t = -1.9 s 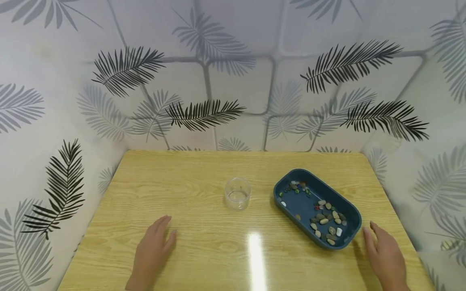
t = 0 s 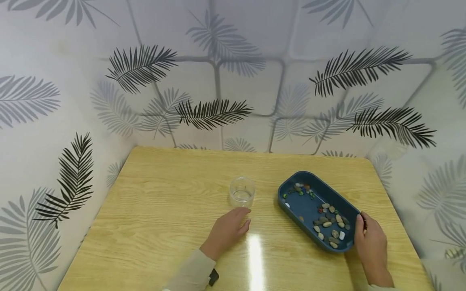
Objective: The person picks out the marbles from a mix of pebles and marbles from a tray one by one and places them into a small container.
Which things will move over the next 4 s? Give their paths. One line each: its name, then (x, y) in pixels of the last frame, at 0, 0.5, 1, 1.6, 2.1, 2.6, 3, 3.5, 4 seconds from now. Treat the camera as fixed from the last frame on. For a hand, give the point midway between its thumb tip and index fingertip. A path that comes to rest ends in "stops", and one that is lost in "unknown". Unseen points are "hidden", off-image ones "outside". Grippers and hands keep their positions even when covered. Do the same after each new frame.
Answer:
dark blue tray: (320, 212) (320, 212) (321, 212) (320, 212) (320, 213) (315, 217) (310, 223) (304, 230) (295, 237)
left hand: (250, 210) (264, 202) (275, 190) (280, 187) (280, 191) (275, 198) (271, 206) (263, 214) (254, 223)
right hand: (352, 209) (354, 208) (355, 209) (355, 209) (354, 208) (351, 210) (346, 213) (338, 217) (328, 219)

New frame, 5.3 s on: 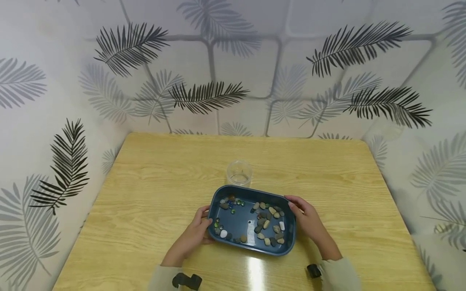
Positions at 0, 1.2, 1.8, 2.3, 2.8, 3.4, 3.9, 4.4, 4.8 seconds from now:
dark blue tray: (253, 220) (243, 211) stops
clear glass marble: hidden hidden hidden hidden hidden hidden (215, 225) (219, 220) (227, 210)
left hand: (214, 206) (208, 194) stops
right hand: (284, 196) (271, 180) (239, 207) (224, 216) (217, 217) (216, 219) (216, 219) (218, 215) (227, 206)

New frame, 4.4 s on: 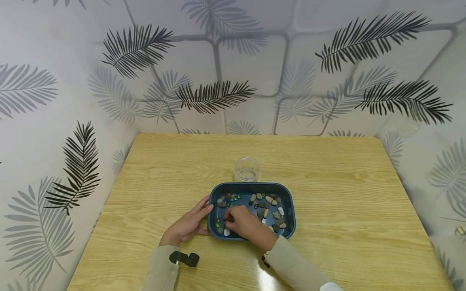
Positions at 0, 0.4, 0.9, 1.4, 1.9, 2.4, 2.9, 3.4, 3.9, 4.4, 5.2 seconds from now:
clear glass marble: (226, 221) (235, 210) (250, 201) (265, 189) (265, 176) (259, 169) (252, 167) (252, 170) (253, 172) (254, 172) hidden
right hand: (226, 215) (235, 206) (249, 198) (263, 187) (264, 176) (258, 169) (251, 167) (252, 170) stops

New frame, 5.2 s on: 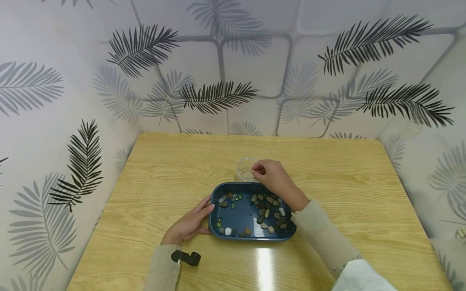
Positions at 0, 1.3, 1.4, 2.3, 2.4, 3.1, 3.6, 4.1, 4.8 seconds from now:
yellow-green glass marble: (219, 224) (219, 224) (219, 224) (219, 224) (219, 224) (218, 224) (218, 224) (223, 220) (246, 206)
right hand: (252, 171) (228, 214) (228, 214) (223, 217) (222, 218) (219, 219) (220, 219) (225, 213) (247, 202)

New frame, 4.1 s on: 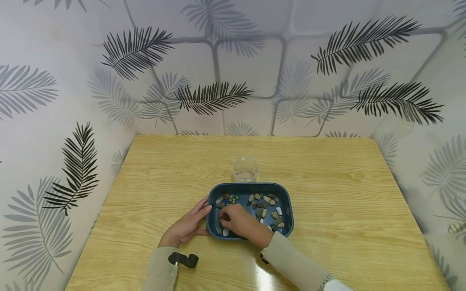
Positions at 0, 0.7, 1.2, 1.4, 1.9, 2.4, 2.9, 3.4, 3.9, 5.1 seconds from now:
yellow-green glass marble: (221, 220) (243, 206) (261, 198) (265, 195) (267, 185) (262, 175) (255, 172) (253, 173) (254, 173) (245, 170)
right hand: (222, 214) (243, 202) (260, 195) (263, 192) (265, 183) (261, 174) (255, 171) (252, 172) (253, 172) (256, 195)

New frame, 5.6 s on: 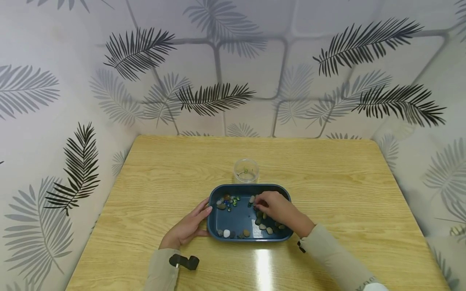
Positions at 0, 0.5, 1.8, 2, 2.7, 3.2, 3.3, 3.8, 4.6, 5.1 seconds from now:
red glass marble: (255, 208) (255, 208) (253, 208) (253, 208) (253, 208) (256, 196) (258, 192) (262, 178) (255, 175) (253, 174)
right hand: (255, 201) (254, 203) (252, 204) (252, 204) (251, 204) (255, 193) (257, 189) (261, 177) (253, 173) (251, 173)

